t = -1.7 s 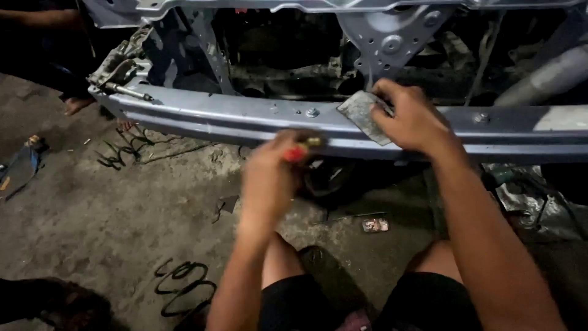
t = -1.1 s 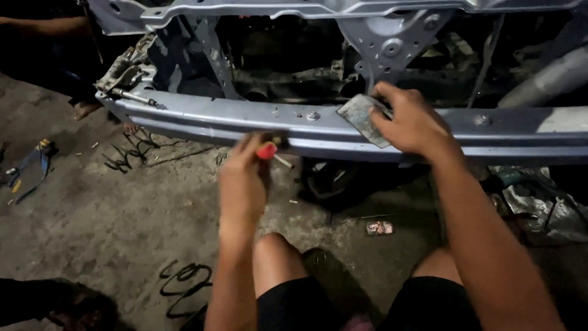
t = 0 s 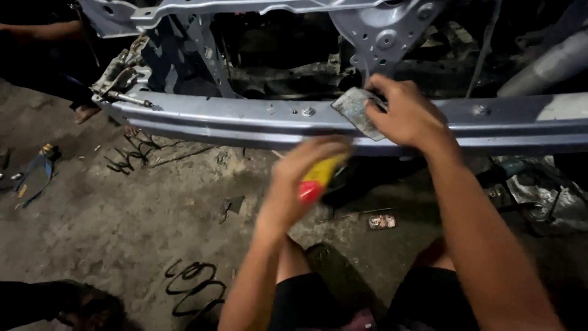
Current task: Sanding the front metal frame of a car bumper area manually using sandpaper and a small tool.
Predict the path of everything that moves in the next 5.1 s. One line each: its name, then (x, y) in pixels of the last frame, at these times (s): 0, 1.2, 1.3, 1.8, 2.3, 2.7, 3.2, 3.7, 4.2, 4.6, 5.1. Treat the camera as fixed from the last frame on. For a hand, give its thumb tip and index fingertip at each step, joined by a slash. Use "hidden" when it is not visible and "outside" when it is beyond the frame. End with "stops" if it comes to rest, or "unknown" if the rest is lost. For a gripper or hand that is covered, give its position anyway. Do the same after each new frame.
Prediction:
yellow paintbrush with red tip: (324, 170) (268, 101) (256, 91) outside outside outside outside outside outside outside outside
gray sandpaper piece: (360, 112) (361, 118) (358, 118) (410, 37) outside outside outside outside outside outside outside
left hand: (343, 168)/(351, 147) (268, 117)/(264, 96) (284, 93)/(271, 83) outside outside outside outside outside outside outside outside
right hand: (367, 107)/(365, 99) (367, 112)/(367, 105) (366, 115)/(365, 103) (425, 31)/(416, 29) outside outside outside outside outside outside outside

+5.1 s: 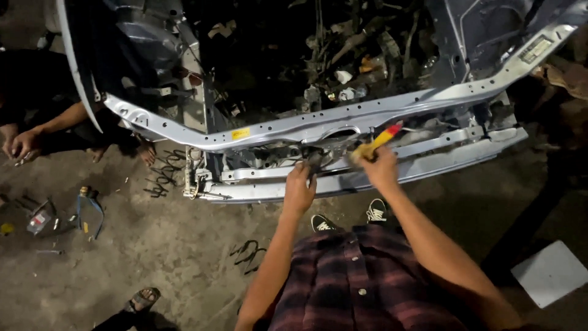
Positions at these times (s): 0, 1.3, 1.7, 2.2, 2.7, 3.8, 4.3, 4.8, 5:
yellow paintbrush with red tip: (375, 144) (404, 149) (427, 103) (402, 93) (363, 109) (327, 103) (332, 119) (314, 139) (354, 125)
gray sandpaper piece: (315, 165) (317, 163) (317, 161) (321, 159) (315, 161) (268, 135) stops
left hand: (314, 176)/(309, 167) (315, 174)/(314, 169) (315, 172)/(315, 167) (320, 170)/(320, 161) (319, 171)/(315, 163) (268, 153)/(267, 134) (264, 153)/(266, 134) stops
right hand: (357, 160)/(365, 154) (388, 152)/(389, 143) (414, 98)/(414, 90) (401, 82)/(407, 74) (349, 111)/(346, 105) (311, 116)/(318, 105) (318, 119)/(320, 110) (289, 141)/(295, 133) (349, 121)/(352, 115)

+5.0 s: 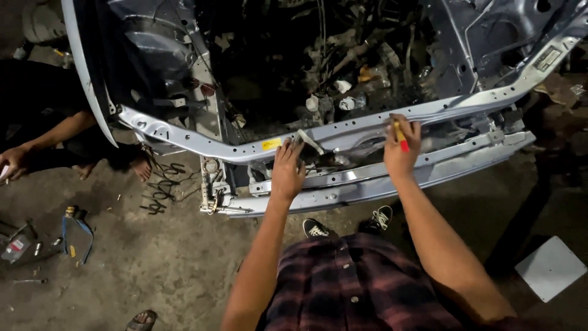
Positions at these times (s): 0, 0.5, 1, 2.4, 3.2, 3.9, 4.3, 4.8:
yellow paintbrush with red tip: (398, 131) (397, 149) (398, 143) (497, 104) (500, 95) (503, 98) (515, 97) (568, 68)
gray sandpaper piece: (308, 144) (308, 144) (309, 143) (413, 139) (403, 147) (413, 151) (465, 134) (501, 92)
left hand: (302, 164)/(303, 144) (304, 165)/(304, 144) (305, 165)/(306, 144) (413, 150)/(411, 135) (408, 162)/(410, 144) (414, 164)/(416, 148) (467, 143)/(469, 134) (503, 107)/(505, 88)
right hand: (392, 127)/(395, 122) (382, 137)/(384, 134) (378, 137)/(381, 132) (471, 104)/(474, 105) (489, 92)/(496, 85) (476, 98)/(477, 96) (488, 104)/(489, 95) (547, 70)/(549, 70)

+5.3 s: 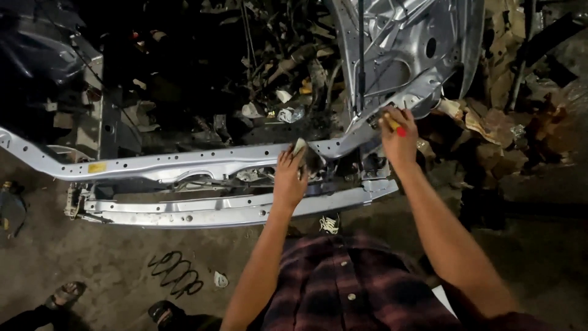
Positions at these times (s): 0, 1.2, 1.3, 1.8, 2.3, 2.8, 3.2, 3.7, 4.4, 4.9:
yellow paintbrush with red tip: (392, 123) (343, 156) (357, 140) (352, 178) (335, 177) (300, 198) (280, 201) (251, 217) (223, 217) (218, 217)
gray sandpaper piece: (300, 152) (300, 154) (296, 159) (290, 187) (268, 205) (229, 227) (208, 244) (203, 232) (211, 217) (207, 216)
left hand: (304, 167)/(305, 148) (302, 165)/(302, 151) (298, 169)/(298, 154) (290, 195)/(290, 184) (265, 209)/(266, 197) (229, 236)/(229, 223) (205, 250)/(207, 235) (207, 240)/(207, 228) (209, 230)/(208, 213) (203, 227)/(206, 214)
right hand: (380, 120)/(384, 115) (319, 165)/(322, 151) (335, 145)/(339, 137) (336, 177)/(337, 170) (326, 180)/(330, 171) (294, 199)/(303, 190) (271, 199)/(276, 194) (233, 219)/(238, 212) (203, 223)/(214, 212) (202, 225)/(203, 207)

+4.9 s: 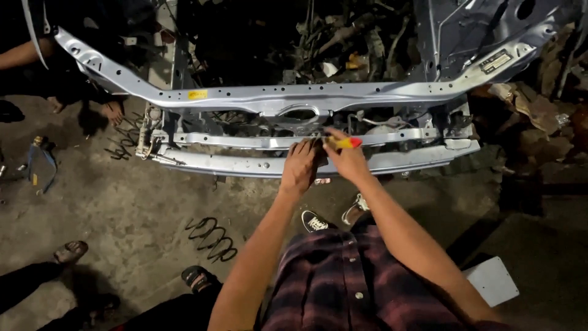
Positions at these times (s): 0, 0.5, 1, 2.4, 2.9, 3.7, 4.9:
yellow paintbrush with red tip: (340, 143) (354, 140) (338, 140) (280, 132) (280, 122) (271, 129) (274, 141)
gray sandpaper piece: (317, 148) (318, 143) (315, 148) (229, 148) stops
left hand: (312, 160)/(316, 146) (313, 155)/(318, 140) (310, 158)/(315, 142) (232, 164)/(234, 147) (232, 163)/(233, 150) (231, 166)/(235, 150) (227, 162)/(232, 150)
right hand: (322, 151)/(323, 134) (327, 147)/(332, 135) (323, 146)/(323, 138) (258, 143)/(265, 131) (259, 124)/(263, 118) (249, 137)/(255, 127) (253, 147)/(259, 138)

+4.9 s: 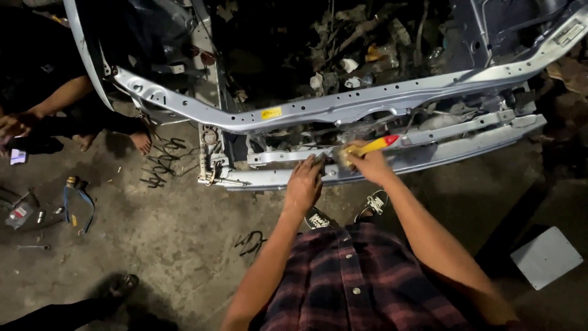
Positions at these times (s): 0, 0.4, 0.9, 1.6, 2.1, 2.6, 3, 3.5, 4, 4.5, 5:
yellow paintbrush with red tip: (367, 148) (360, 158) (355, 149) (370, 140) (352, 152) (340, 150) (309, 148) (260, 139) (265, 139) (247, 148) (248, 153)
gray sandpaper piece: (319, 163) (319, 163) (317, 163) (307, 163) (302, 171) (294, 175) (264, 170) (223, 166) (218, 167) stops
left hand: (320, 176)/(323, 164) (320, 178)/(325, 162) (319, 183)/(320, 167) (310, 180)/(311, 160) (311, 190)/(309, 172) (302, 194)/(299, 175) (268, 186)/(269, 172) (234, 187)/(232, 175) (224, 188)/(225, 174) (226, 185)/(228, 170) (226, 183)/(227, 168)
right hand: (347, 157)/(348, 147) (338, 163)/(341, 151) (333, 156)/(333, 147) (360, 139)/(362, 129) (337, 163)/(337, 157) (325, 156)/(324, 151) (291, 159)/(293, 145) (241, 153)/(254, 150) (249, 141)/(253, 132) (227, 164)/(245, 156) (236, 174)/(247, 170)

